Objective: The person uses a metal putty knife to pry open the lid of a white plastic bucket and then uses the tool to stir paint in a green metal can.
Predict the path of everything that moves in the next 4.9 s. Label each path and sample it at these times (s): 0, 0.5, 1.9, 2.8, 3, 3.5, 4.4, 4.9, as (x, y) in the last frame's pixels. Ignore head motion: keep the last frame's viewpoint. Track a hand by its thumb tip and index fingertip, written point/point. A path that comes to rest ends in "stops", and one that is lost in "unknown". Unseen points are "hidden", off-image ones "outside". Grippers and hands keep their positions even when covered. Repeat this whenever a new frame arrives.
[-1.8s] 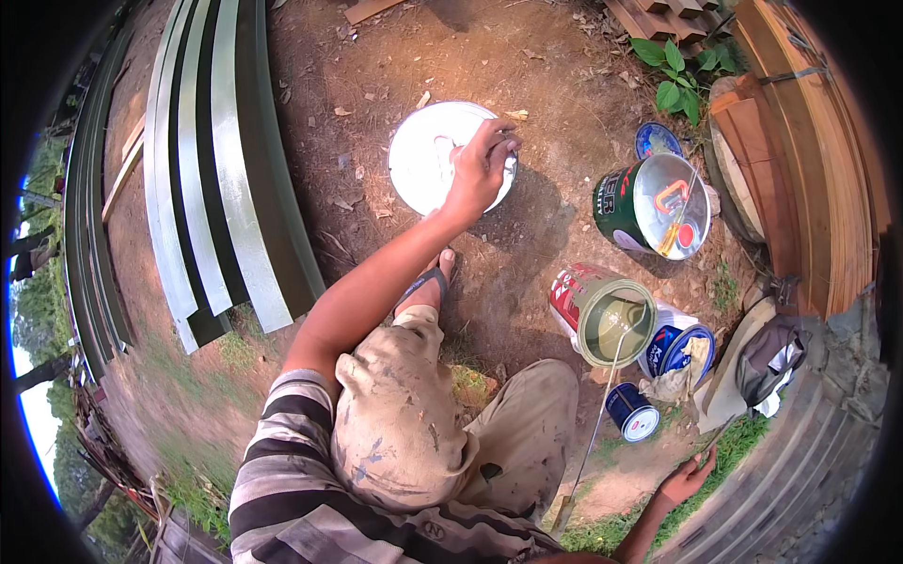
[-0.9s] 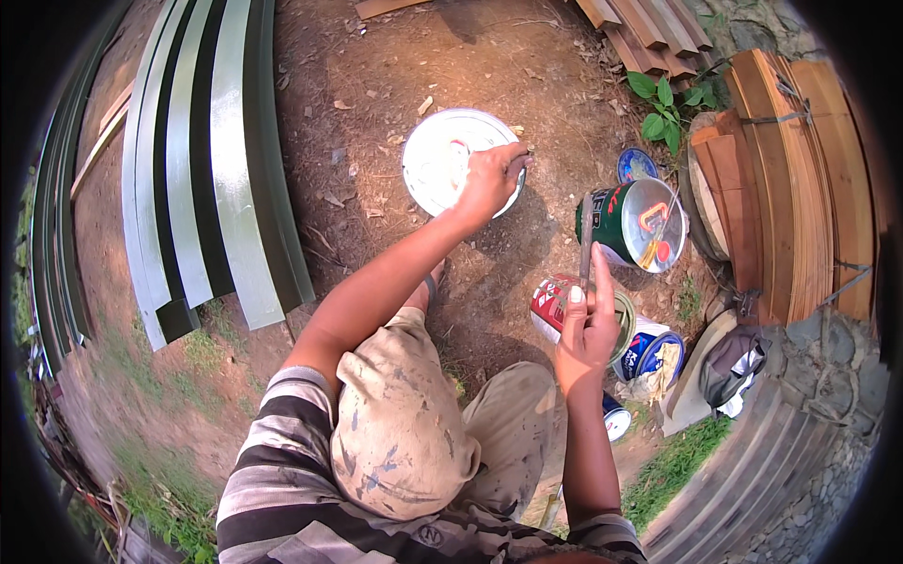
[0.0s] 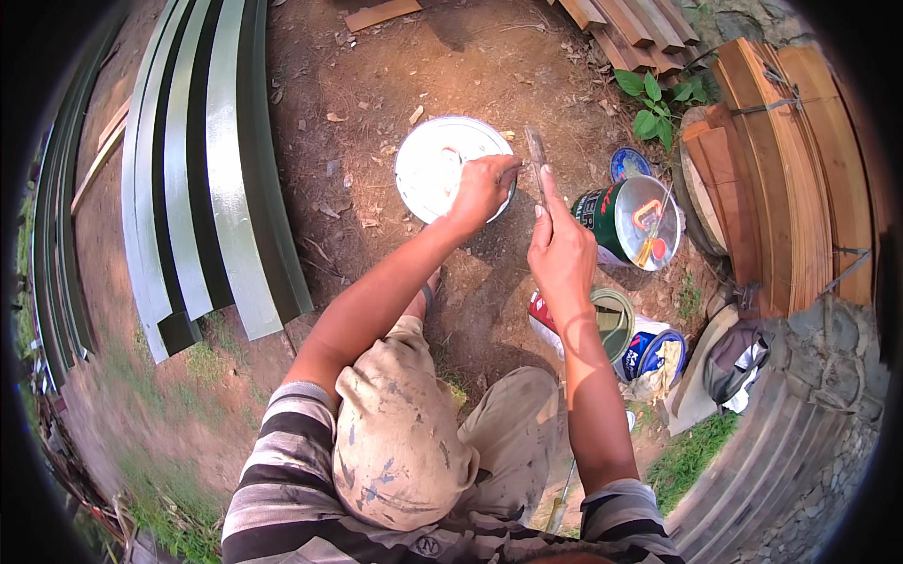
flat metal putty knife: (538, 166) (578, 171) (550, 215) (627, 156) (633, 151) (558, 156) (598, 154) (549, 173)
right hand: (544, 212)/(550, 163) (560, 220)/(583, 174) (539, 248)/(559, 205) (598, 207)/(642, 161) (604, 204)/(645, 155) (555, 209)/(565, 159) (578, 204)/(607, 155) (547, 220)/(552, 177)

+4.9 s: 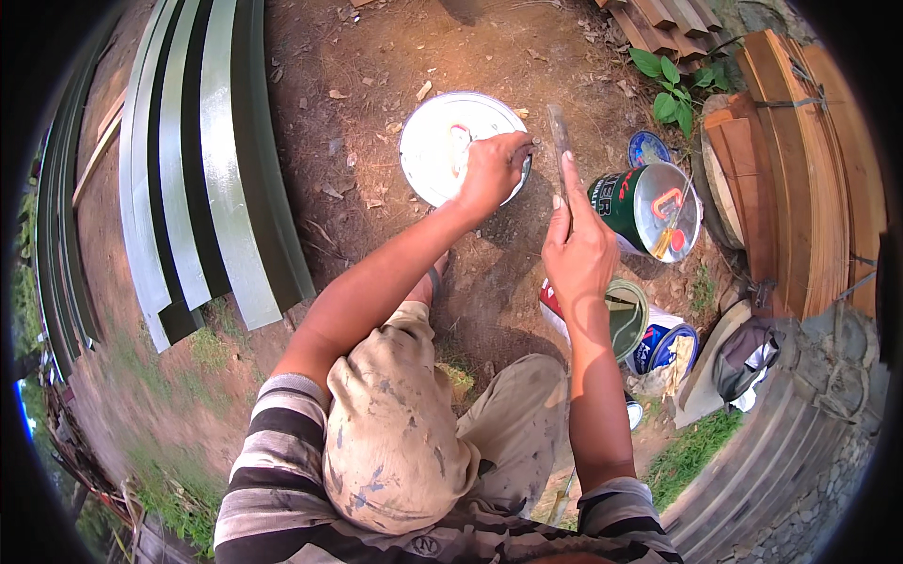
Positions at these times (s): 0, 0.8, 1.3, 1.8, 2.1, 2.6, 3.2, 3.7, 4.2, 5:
flat metal putty knife: (562, 152) (607, 135) (591, 132) (641, 148) (613, 141) (639, 143) (671, 131) (667, 125) (620, 157) (584, 193)
right hand: (559, 203)/(564, 158) (591, 188)/(618, 132) (580, 183)/(599, 127) (595, 195)/(633, 148) (601, 195)/(618, 138) (611, 201)/(647, 148) (620, 196)/(674, 145) (610, 186)/(665, 136) (596, 213)/(623, 164) (571, 232)/(590, 191)

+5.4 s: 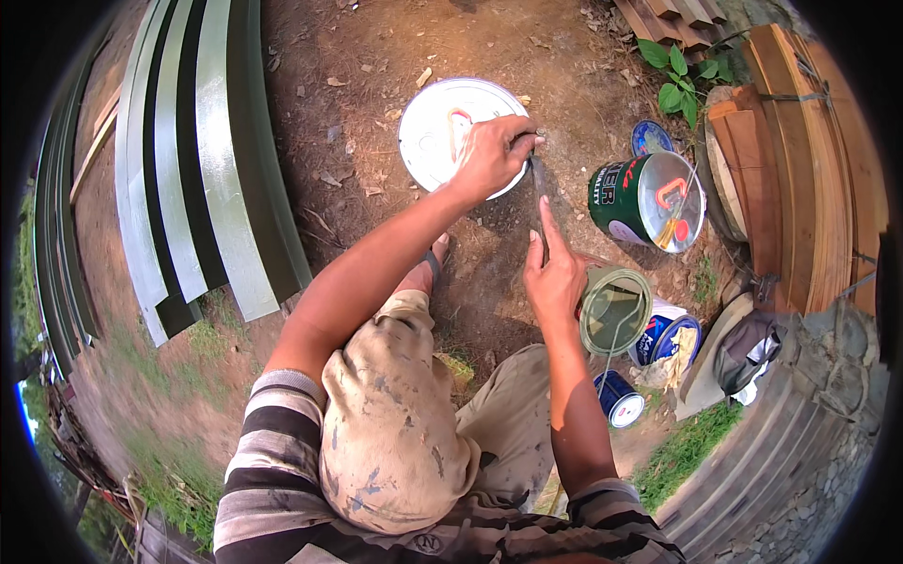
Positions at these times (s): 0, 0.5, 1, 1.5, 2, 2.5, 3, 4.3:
flat metal putty knife: (540, 195) (597, 216) (580, 193) (584, 193) (558, 166) (594, 143) (559, 180) (504, 216)
small dark metal punch: (525, 135) (507, 135) (508, 116) (515, 122) (521, 128) (523, 126) (520, 127) hidden
left hand: (540, 139)/(534, 132) (520, 140)/(517, 132) (524, 116)/(518, 114) (529, 127)/(523, 119) (532, 133)/(532, 124) (531, 135)/(532, 127) (540, 135)/(531, 127) (537, 163)/(550, 154)
right hand: (541, 239)/(552, 198) (561, 246)/(604, 215) (554, 226)/(587, 192) (554, 233)/(587, 198) (555, 209)/(566, 163) (570, 189)/(591, 145) (550, 221)/(569, 180) (509, 251)/(507, 203)

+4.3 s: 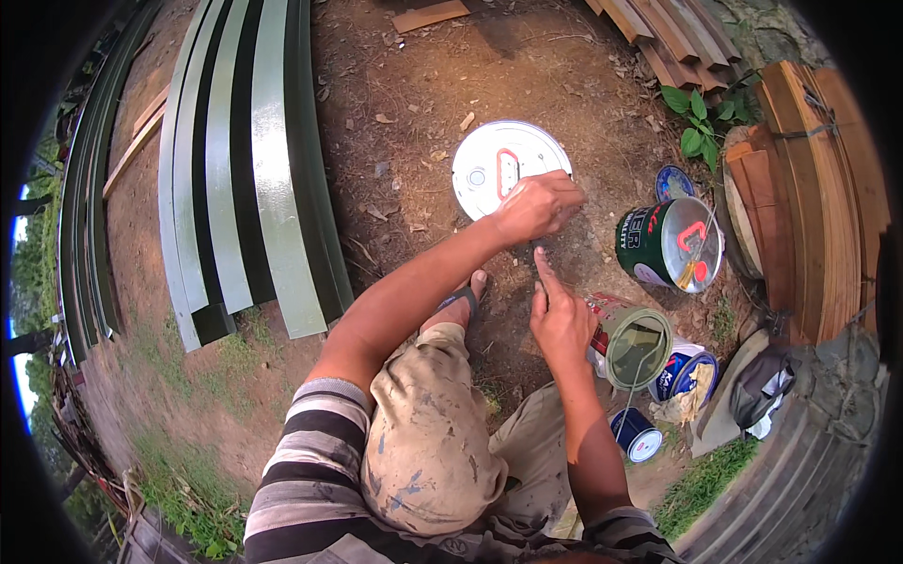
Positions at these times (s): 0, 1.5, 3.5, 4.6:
flat metal putty knife: (539, 261) (590, 218) (654, 214) (627, 225)
left hand: (570, 212)/(581, 203) (567, 195)/(571, 189) (571, 192)/(567, 185) (571, 187)/(568, 183)
right hand: (542, 293)/(542, 248) (592, 260)/(601, 219) (618, 259)/(652, 224) (597, 271)/(625, 235)

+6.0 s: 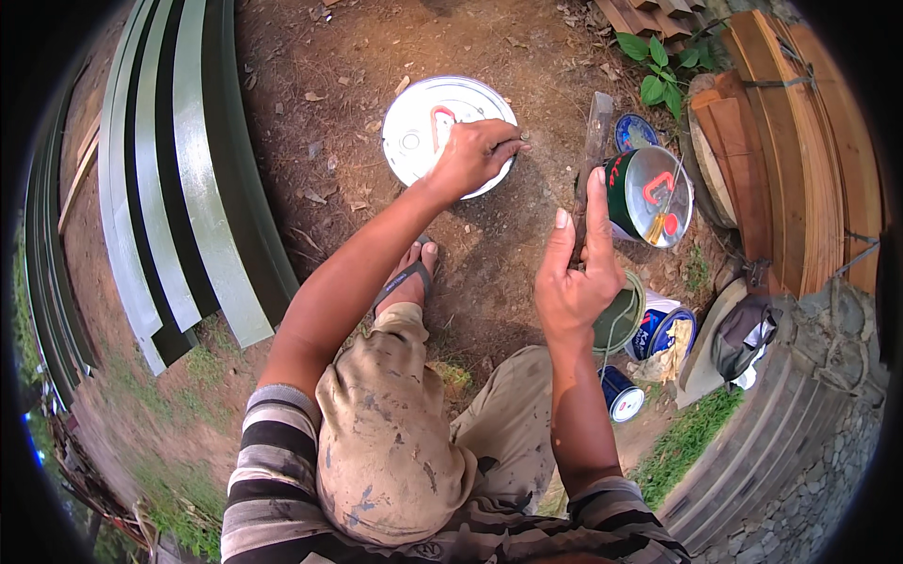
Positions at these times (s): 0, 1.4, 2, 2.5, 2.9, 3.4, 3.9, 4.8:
flat metal putty knife: (593, 162) (578, 178) (584, 168) (584, 174) (610, 162) (554, 174) (593, 168) (602, 154)
small dark metal punch: (509, 142) (510, 137) (501, 126) (511, 138) (510, 138) (512, 147) (509, 137) (510, 139)
right hand: (562, 217)/(593, 173) (556, 225)/(583, 183) (565, 213)/(589, 170) (562, 224)/(587, 184) (578, 212)/(612, 172) (553, 214)/(562, 170) (571, 216)/(595, 176) (576, 203)/(603, 162)

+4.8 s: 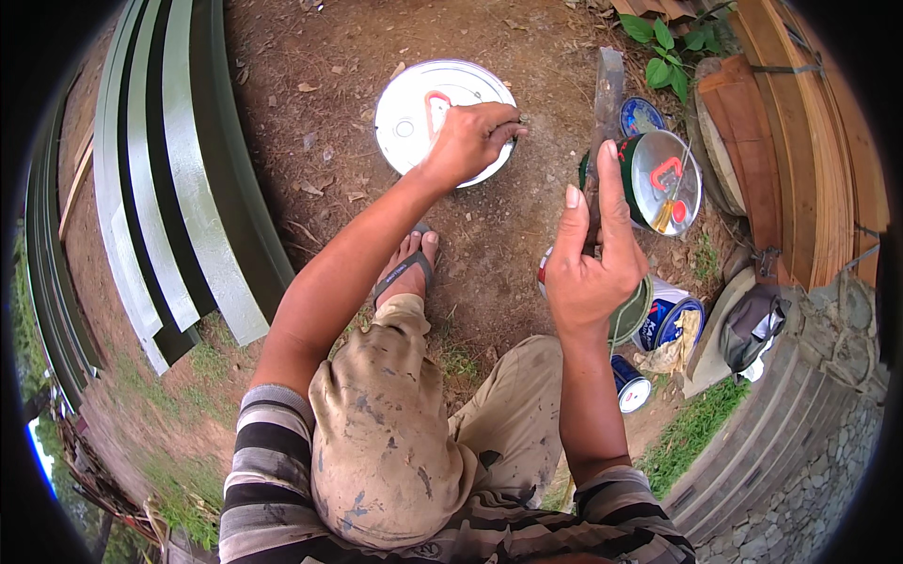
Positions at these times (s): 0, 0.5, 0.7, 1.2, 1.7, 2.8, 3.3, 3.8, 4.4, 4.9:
flat metal putty knife: (604, 138) (599, 137) (600, 136) (599, 140) (599, 140) (575, 164) (575, 156) (602, 151) (564, 179) (578, 195)
right hand: (577, 191)/(606, 147) (575, 189)/(602, 145) (574, 187)/(603, 143) (574, 190)/(603, 146) (572, 192)/(599, 148) (556, 211)/(576, 171) (558, 210)/(576, 167) (577, 205)/(598, 162) (556, 218)/(575, 180) (556, 240)/(580, 205)

